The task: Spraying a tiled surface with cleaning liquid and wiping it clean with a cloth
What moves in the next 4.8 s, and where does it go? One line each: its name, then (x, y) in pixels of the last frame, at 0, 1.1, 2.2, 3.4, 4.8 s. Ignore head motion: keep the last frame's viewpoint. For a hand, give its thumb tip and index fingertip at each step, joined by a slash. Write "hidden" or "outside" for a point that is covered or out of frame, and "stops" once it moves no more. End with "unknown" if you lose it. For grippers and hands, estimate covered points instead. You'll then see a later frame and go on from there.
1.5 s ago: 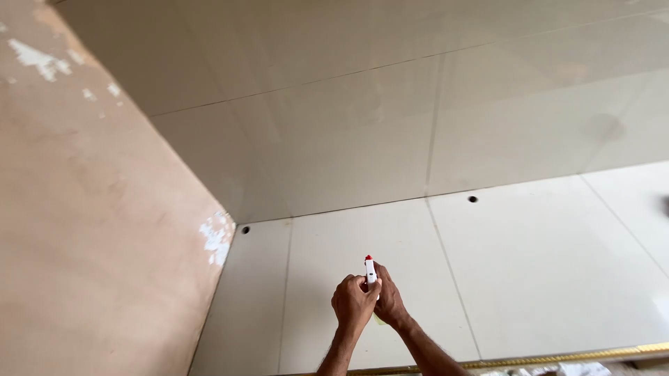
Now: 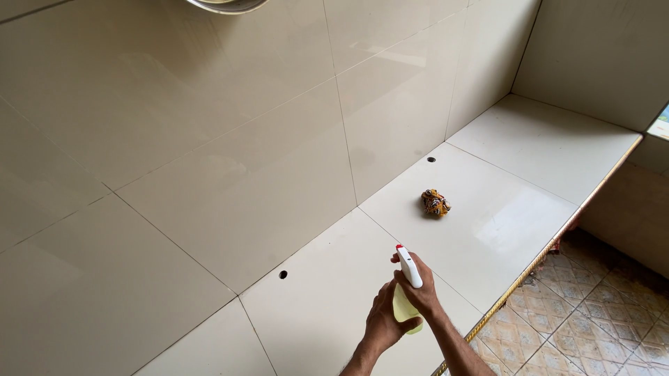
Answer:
spray bottle with yellow liquid and white-red trigger: (408, 292) (438, 209) (429, 201) (442, 176) (454, 162)
left hand: (418, 321)/(400, 281) (453, 222)/(428, 204) (443, 209)/(420, 196) (453, 179)/(435, 171) (443, 172)/(446, 165)
right hand: (399, 272)/(394, 256) (427, 200)/(425, 197) (418, 195)/(412, 187) (431, 171)/(421, 164) (439, 142)/(424, 144)

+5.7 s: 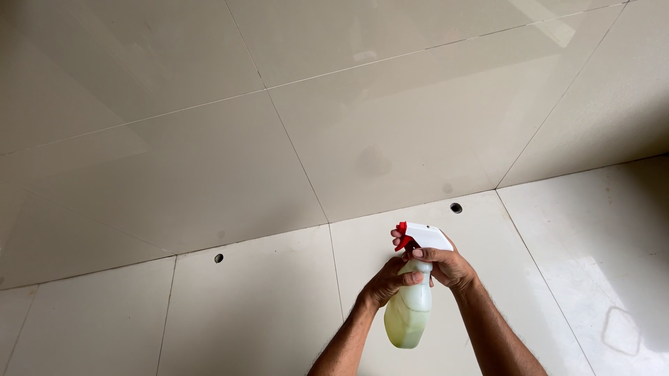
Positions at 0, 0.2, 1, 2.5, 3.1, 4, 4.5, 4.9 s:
spray bottle with yellow liquid and white-red trigger: (412, 287) (413, 287) (411, 283) (402, 284) (415, 284) (427, 275) (425, 273) (422, 273)
left hand: (430, 278)/(428, 265) (429, 276)/(427, 259) (425, 269)/(432, 252) (414, 275)/(409, 268) (431, 283)/(426, 270) (441, 281)/(440, 261) (437, 277)/(437, 260) (435, 279)/(434, 260)
right hand: (406, 247)/(402, 235) (405, 251)/(402, 236) (432, 251)/(418, 218) (415, 243)/(423, 203) (408, 258)/(430, 217) (417, 239)/(419, 235) (420, 244)/(420, 240) (418, 248)/(419, 246)

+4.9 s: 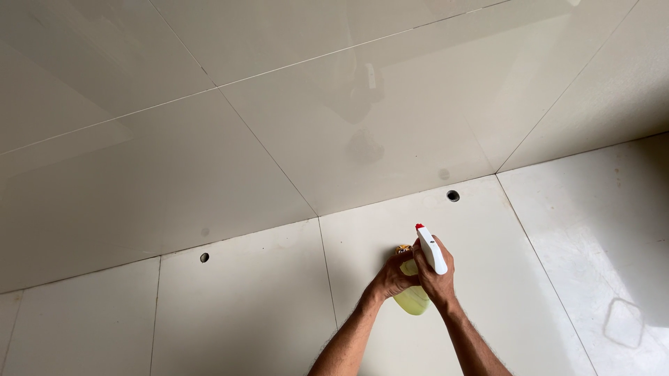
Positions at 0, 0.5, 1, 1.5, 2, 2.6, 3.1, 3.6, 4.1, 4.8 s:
spray bottle with yellow liquid and white-red trigger: (417, 276) (415, 274) (416, 274) (413, 274) (420, 294) (427, 314) (455, 318) (499, 312) (521, 307) (522, 287)
left hand: (431, 283)/(430, 261) (428, 280)/(427, 260) (430, 280)/(427, 259) (427, 282)/(426, 259) (434, 300)/(432, 285) (441, 318)/(433, 308) (468, 318)/(459, 292) (514, 316)/(495, 289) (535, 311)/(514, 285) (532, 289)/(509, 269)
right hand: (412, 250)/(414, 247) (408, 246)/(408, 238) (411, 248)/(412, 245) (407, 246)/(407, 237) (428, 263)/(427, 266) (421, 301)/(454, 253) (473, 299)/(465, 284) (541, 271)/(517, 244) (533, 295)/(530, 259) (537, 293)/(537, 238)

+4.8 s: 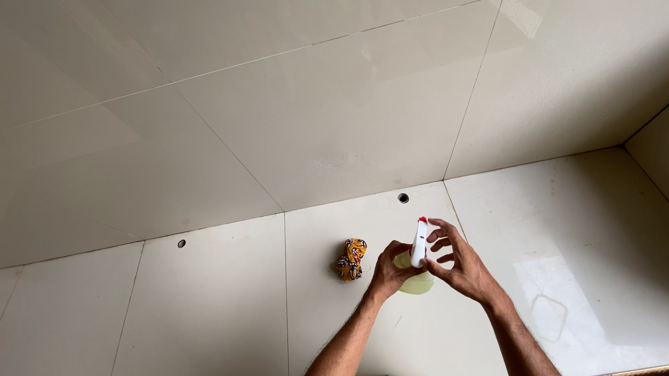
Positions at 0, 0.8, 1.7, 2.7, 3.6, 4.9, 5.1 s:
spray bottle with yellow liquid and white-red trigger: (416, 263) (456, 291) (455, 285) stops
orange patterned cloth: (350, 259) (350, 259) (350, 261) (306, 180) (355, 168) (412, 189) (420, 193)
left hand: (429, 268)/(416, 252) (459, 301)/(462, 279) (349, 274)/(348, 264) (250, 147)/(245, 131) (242, 154)/(234, 135) (234, 166)/(233, 152) (234, 160)/(226, 140)
right hand: (422, 265)/(429, 220) (467, 298)/(471, 265) (442, 345)/(439, 325) (294, 184)/(309, 166) (341, 169)/(368, 170) (440, 177)/(447, 182) (449, 180)/(464, 189)

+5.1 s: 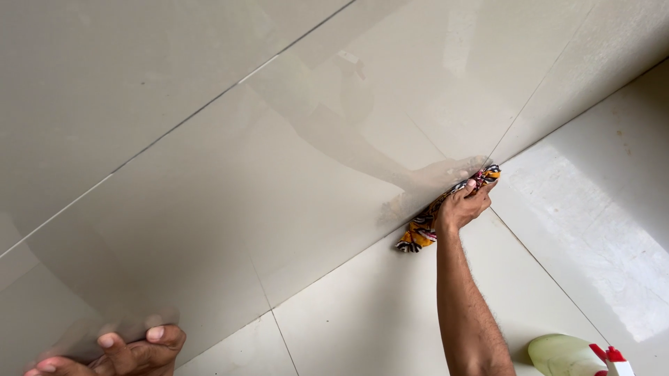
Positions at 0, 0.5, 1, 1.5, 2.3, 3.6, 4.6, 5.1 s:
orange patterned cloth: (441, 209) (404, 233) (341, 266) (399, 235) (334, 276) (335, 252) (427, 198) (323, 231)
left hand: (148, 344)/(104, 343) (156, 340)/(113, 336) (160, 337)/(120, 329) (166, 327)/(130, 322) (163, 324)/(133, 317) (162, 325)/(126, 319) (163, 325)/(126, 319) (164, 334)/(128, 326)
right hand: (476, 180)/(498, 182) (419, 218)/(444, 216) (330, 274)/(358, 261) (406, 218)/(429, 211) (340, 260)/(346, 259) (354, 235)/(377, 230) (395, 201)/(411, 187) (303, 241)/(325, 220)

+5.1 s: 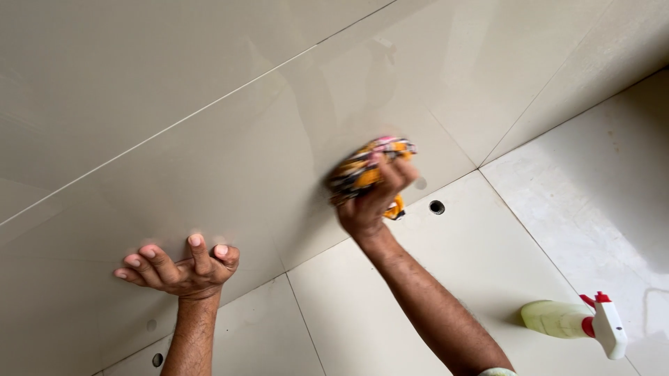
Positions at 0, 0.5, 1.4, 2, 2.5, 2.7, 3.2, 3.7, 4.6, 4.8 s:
orange patterned cloth: (370, 170) (509, 143) (454, 171) (483, 95) (519, 83) (511, 80) (466, 179) (358, 235) (310, 257) (313, 264)
left hand: (215, 254)/(193, 237) (215, 257)/(193, 238) (216, 257)/(194, 240) (215, 255)/(192, 237) (218, 255)/(195, 238) (220, 254)/(199, 236) (225, 257)/(204, 239) (231, 242)/(214, 229) (237, 236)/(216, 230) (237, 238)/(218, 232)
right hand: (348, 181)/(376, 158) (536, 122)/(557, 119) (510, 161)/(495, 151) (507, 81)/(528, 59) (526, 82)/(574, 49) (497, 82)/(531, 62) (492, 177)/(479, 177) (352, 235)/(378, 228) (297, 260)/(319, 246) (309, 260)/(334, 254)

